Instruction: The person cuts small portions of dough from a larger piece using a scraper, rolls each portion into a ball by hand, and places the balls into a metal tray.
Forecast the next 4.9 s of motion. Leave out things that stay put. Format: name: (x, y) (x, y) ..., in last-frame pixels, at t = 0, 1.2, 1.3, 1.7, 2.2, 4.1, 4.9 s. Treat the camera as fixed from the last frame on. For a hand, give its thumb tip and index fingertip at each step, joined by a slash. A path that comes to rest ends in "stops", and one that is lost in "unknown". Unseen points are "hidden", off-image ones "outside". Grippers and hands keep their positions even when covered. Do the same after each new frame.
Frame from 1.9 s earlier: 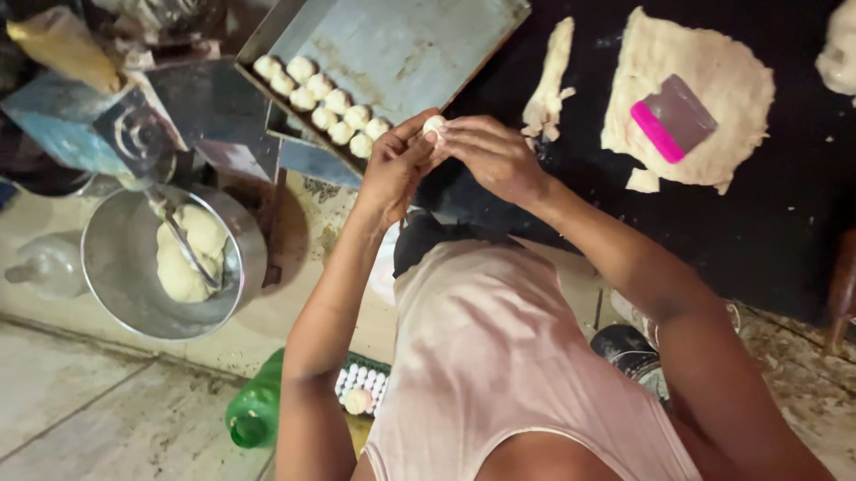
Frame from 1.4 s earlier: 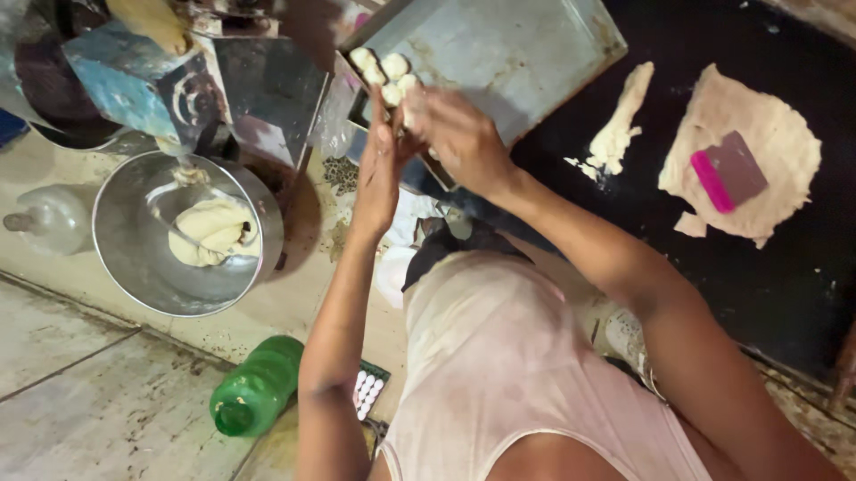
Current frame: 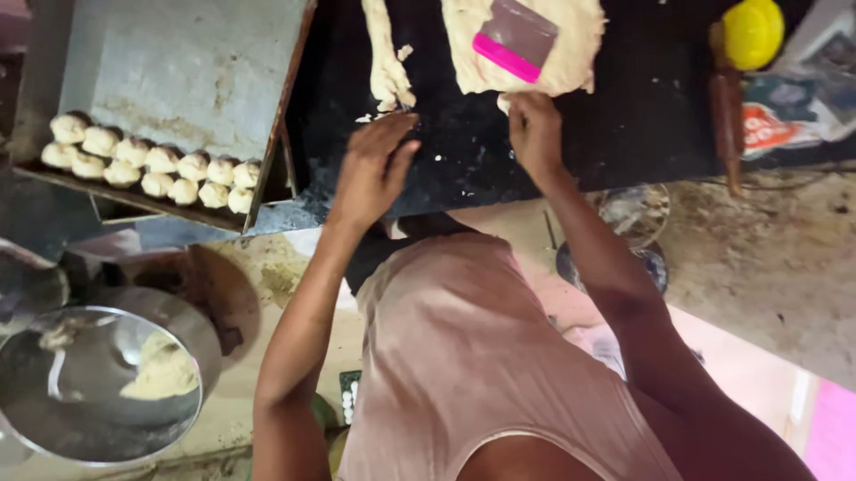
dough scraper with pink handle: (515, 40) (515, 40) (515, 40) (515, 40) (515, 40) hidden (532, 35)
small dough piece: (507, 103) (310, 133) (344, 135) (285, 146) (184, 175) (148, 150) (148, 150)
left hand: (417, 147)/(413, 117) (324, 144)/(313, 127) (333, 146)/(333, 136) (288, 151)/(287, 125) (139, 184)/(132, 151) (411, 152)/(359, 121) (485, 131)/(449, 73)
right hand: (512, 102)/(505, 93) (381, 157)/(362, 120) (362, 151)/(343, 112) (305, 154)/(290, 146) (224, 196)/(188, 182) unknown

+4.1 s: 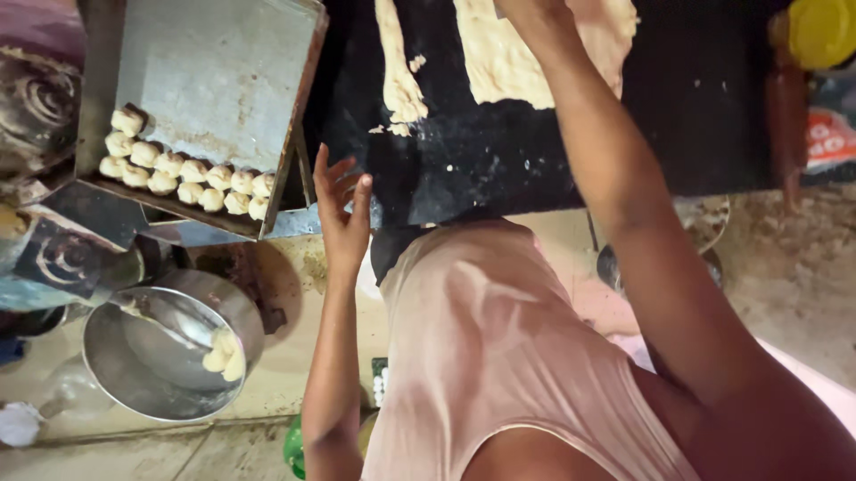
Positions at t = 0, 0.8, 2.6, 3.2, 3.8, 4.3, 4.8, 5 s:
dough scraper with pink handle: hidden (524, 44) (575, 43) hidden hidden hidden (443, 87) (374, 154)
long dough strip: hidden hidden (498, 95) (487, 172) (495, 162) (477, 150) (471, 146) (478, 147)
left hand: (373, 178)/(321, 145) (453, 159)/(406, 101) (416, 178)/(421, 151) (467, 198)/(470, 177) (425, 183)/(424, 167) (377, 181)/(373, 177) (369, 181)/(362, 174) (368, 176)/(360, 172)

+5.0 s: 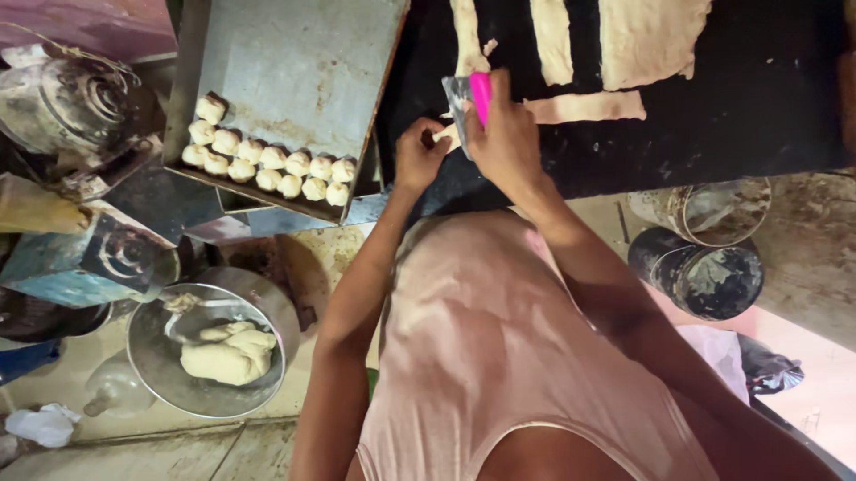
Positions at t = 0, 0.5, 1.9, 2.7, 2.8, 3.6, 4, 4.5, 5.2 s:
dough scraper with pink handle: (467, 104) (509, 118) (647, 54) (568, 38) stops
small dough piece: hidden (449, 139) (489, 136) (437, 133) (419, 123) (400, 142) (334, 147) (202, 77) (246, 119)
left hand: (447, 136)/(440, 131) (447, 139)/(441, 134) (492, 142)/(488, 127) (449, 148)/(442, 129) (424, 126)/(414, 117) (397, 157)/(399, 124) (318, 161)/(285, 123) (178, 239)/(135, 233) (269, 120)/(237, 89)
right hand: (472, 108)/(491, 77) (514, 106)/(538, 77) (657, 53)/outside (460, 125)/(451, 114) (464, 141)/(461, 133) (406, 150)/(396, 130) (341, 154)/(317, 122) (202, 77)/(184, 57) (480, 125)/(475, 110)

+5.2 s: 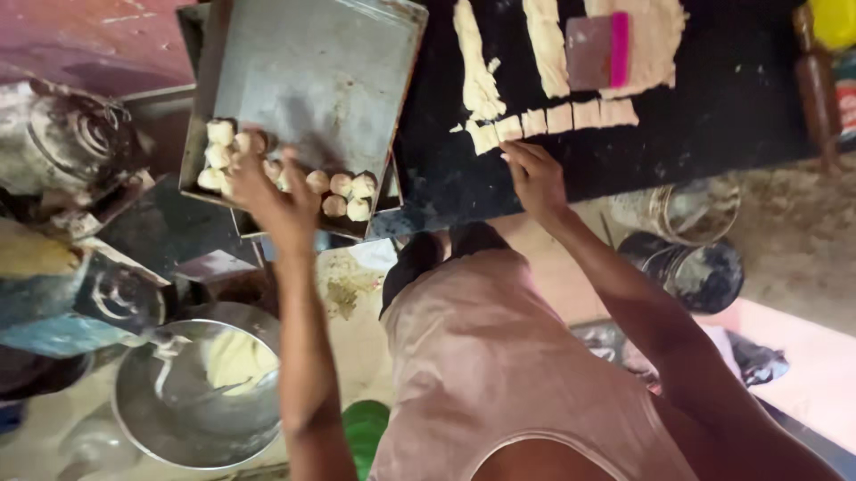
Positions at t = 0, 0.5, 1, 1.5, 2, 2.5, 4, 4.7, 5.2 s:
small dough piece: (484, 138) (461, 154) (447, 137) (481, 136) (467, 139) (436, 154) (285, 175) (321, 164) (321, 164)
small dough piece: (508, 128) (508, 128) (508, 128) (508, 128) (508, 128) hidden hidden (503, 158) (541, 159)
left hand: (300, 155)/(269, 128) (478, 152)/(476, 138) (478, 138)/(465, 123) (515, 141)/(507, 115) (504, 161)/(501, 144) (455, 171)/(445, 140) (306, 182)/(253, 146) (497, 158)/(498, 154) (544, 163)/(543, 144)
right hand: (499, 150)/(493, 136) (532, 139)/(525, 116) (534, 129)/(527, 119) (529, 135)/(527, 126) (515, 139)/(499, 125) (474, 180)/(468, 173) (478, 145)/(475, 126) (548, 144)/(545, 133) (583, 178)/(574, 157)

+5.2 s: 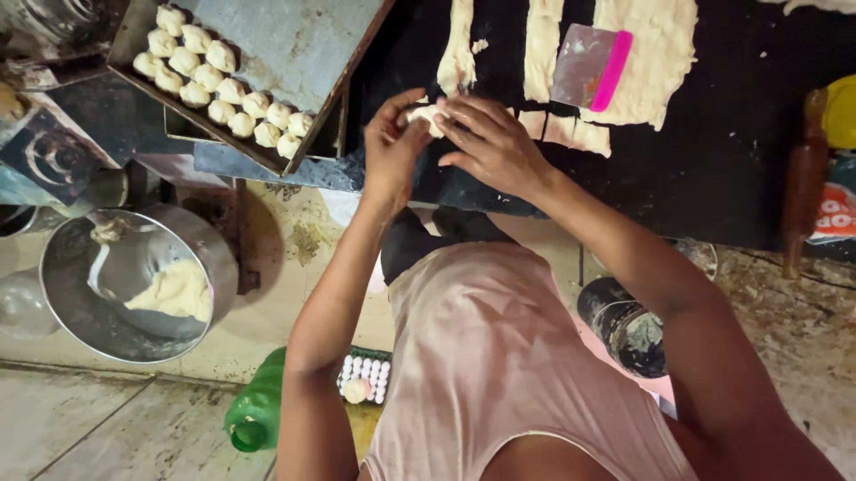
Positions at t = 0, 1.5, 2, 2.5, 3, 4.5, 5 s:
small dough piece: (427, 118) (357, 114) (335, 120) (300, 102) (262, 75) stops
small dough piece: (438, 103) (438, 103) (438, 103) (438, 103) (438, 103) (430, 138) (506, 124)
left hand: (431, 124)/(436, 104) (338, 118)/(351, 92) (314, 118)/(326, 104) (239, 69)/(278, 64) (100, 89)/(56, 62) (438, 137)/(432, 118) (498, 126)/(504, 93)
right hand: (454, 149)/(447, 122) (349, 108)/(339, 79) (381, 50)/(374, 43) (365, 67)/(368, 36) (233, 28)/(232, 8) (496, 141)/(495, 134) (510, 138)/(508, 111)

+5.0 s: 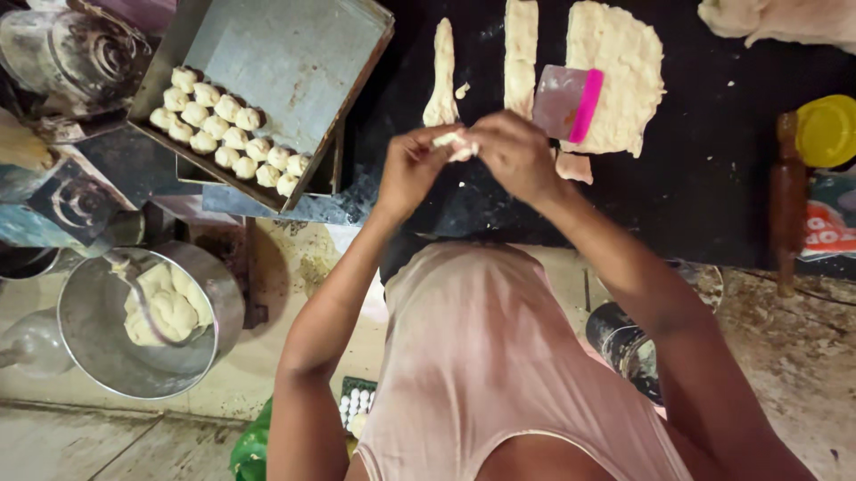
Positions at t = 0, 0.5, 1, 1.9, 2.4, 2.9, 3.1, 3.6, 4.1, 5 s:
small dough piece: (456, 143) (425, 141) (355, 127) (227, 141) (248, 130) (266, 121) stops
small dough piece: (494, 147) (494, 147) (494, 147) (494, 147) (494, 147) (452, 146) (414, 144) (402, 154) (377, 150) (275, 119)
left hand: (456, 147)/(460, 118) (426, 153)/(423, 143) (351, 140)/(344, 124) (171, 119)/(154, 93) (251, 124)/(255, 98) (392, 160)/(395, 127) (410, 143)/(418, 125) (402, 163)/(399, 144) (369, 155)/(381, 133) (285, 166)/(277, 142)
right hand: (466, 157)/(461, 133) (437, 139)/(432, 126) (380, 142)/(375, 117) (246, 127)/(220, 107) (314, 134)/(307, 114) (457, 146)/(449, 134) (419, 159)/(413, 133) (408, 153)/(399, 140) (382, 169)/(374, 163) (268, 91)/(269, 81)

